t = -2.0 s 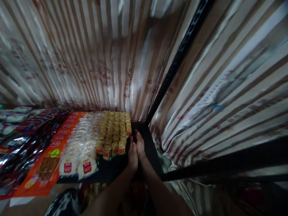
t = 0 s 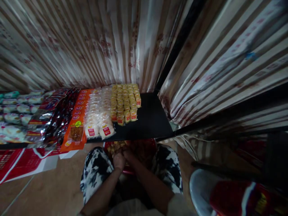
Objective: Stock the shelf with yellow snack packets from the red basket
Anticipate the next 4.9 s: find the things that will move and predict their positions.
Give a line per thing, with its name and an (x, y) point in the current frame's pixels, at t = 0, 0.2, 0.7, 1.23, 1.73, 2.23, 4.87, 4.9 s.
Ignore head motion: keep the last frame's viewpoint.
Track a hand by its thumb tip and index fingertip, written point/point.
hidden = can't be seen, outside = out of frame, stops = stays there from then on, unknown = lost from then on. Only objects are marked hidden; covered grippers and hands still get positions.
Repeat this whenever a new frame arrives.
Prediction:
yellow snack packet with red label: hidden hidden (127, 164) (133, 153) (148, 137) (146, 111) (139, 103) (139, 103)
left hand: (121, 154)/(123, 149) (119, 154)/(118, 149) (121, 152)/(123, 150) (130, 149)/(131, 148) (142, 141)/(141, 137) (148, 124)/(145, 118) (144, 112)/(142, 109) (144, 112)/(142, 109)

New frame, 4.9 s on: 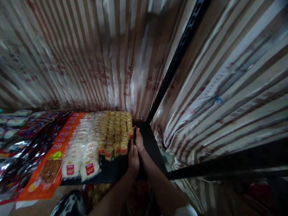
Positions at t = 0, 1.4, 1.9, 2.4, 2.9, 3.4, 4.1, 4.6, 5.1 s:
yellow snack packet with red label: hidden hidden (117, 192) (123, 192) (127, 181) (138, 158) (131, 138) stops
left hand: (134, 145)/(133, 139) (102, 207)/(104, 197) (105, 214)/(109, 198) outside/(116, 203) (121, 199)/(122, 190) (133, 175)/(131, 170) (136, 152)/(132, 145) (134, 149)/(131, 143) (133, 149)/(133, 143)
right hand: (139, 128)/(134, 126) (112, 195)/(110, 189) (117, 195)/(118, 189) (126, 196)/(129, 192) (132, 193)/(136, 184) (139, 167)/(140, 160) (133, 143)/(132, 136) (132, 142)/(132, 135) (133, 140)/(132, 135)

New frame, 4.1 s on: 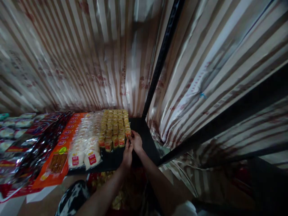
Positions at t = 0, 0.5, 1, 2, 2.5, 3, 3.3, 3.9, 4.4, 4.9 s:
yellow snack packet with red label: hidden hidden hidden hidden (116, 192) (121, 180) (129, 171) (130, 139) (128, 137) (127, 138)
right hand: (130, 136)/(129, 131) (129, 136)/(129, 130) (130, 133)/(129, 129) (119, 202)/(113, 197) (124, 195)/(122, 183) (127, 185)/(125, 179) (132, 176)/(130, 163) (132, 142)/(132, 136) (130, 140)/(131, 133) (132, 138)/(130, 133)

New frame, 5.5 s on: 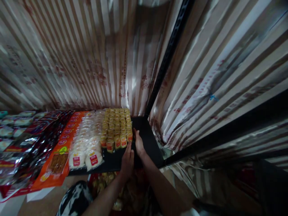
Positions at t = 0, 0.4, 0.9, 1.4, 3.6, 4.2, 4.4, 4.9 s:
yellow snack packet with red label: hidden hidden hidden hidden hidden (124, 186) (130, 179) (135, 147)
left hand: (132, 150)/(132, 143) (132, 150)/(132, 143) (133, 150)/(131, 143) (133, 150)/(132, 143) (116, 186)/(114, 195) (125, 184)/(125, 180) (128, 179)/(132, 173) (134, 164)/(132, 150)
right hand: (138, 130)/(133, 128) (139, 127)/(132, 126) (138, 123)/(131, 122) (136, 120)/(128, 121) (118, 205)/(116, 194) (128, 192)/(123, 187) (131, 187)/(129, 175) (137, 152)/(137, 146)

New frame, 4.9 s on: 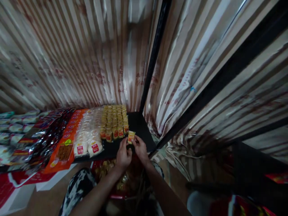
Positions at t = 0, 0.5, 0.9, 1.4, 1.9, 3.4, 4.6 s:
yellow snack packet with red label: (131, 137) (127, 131) stops
left hand: (129, 149)/(128, 138) (126, 148)/(127, 138) (126, 147)/(127, 136) (126, 148)/(127, 136) (125, 148)/(127, 138) (121, 171)/(122, 164) (133, 118)/(135, 112)
right hand: (133, 140)/(132, 136) (129, 133)/(129, 129) (128, 132)/(128, 127) (128, 133)/(128, 128) (129, 134)/(129, 129) (123, 166)/(123, 158) unknown

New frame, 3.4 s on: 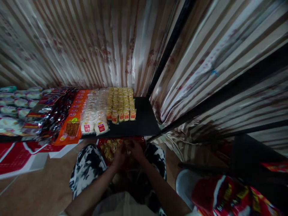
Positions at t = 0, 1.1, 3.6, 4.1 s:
yellow snack packet with red label: (128, 148) hidden (135, 95) (135, 95)
left hand: (126, 150)/(127, 144) (141, 102)/(144, 96) (131, 161)/(132, 156) (132, 159)/(134, 153)

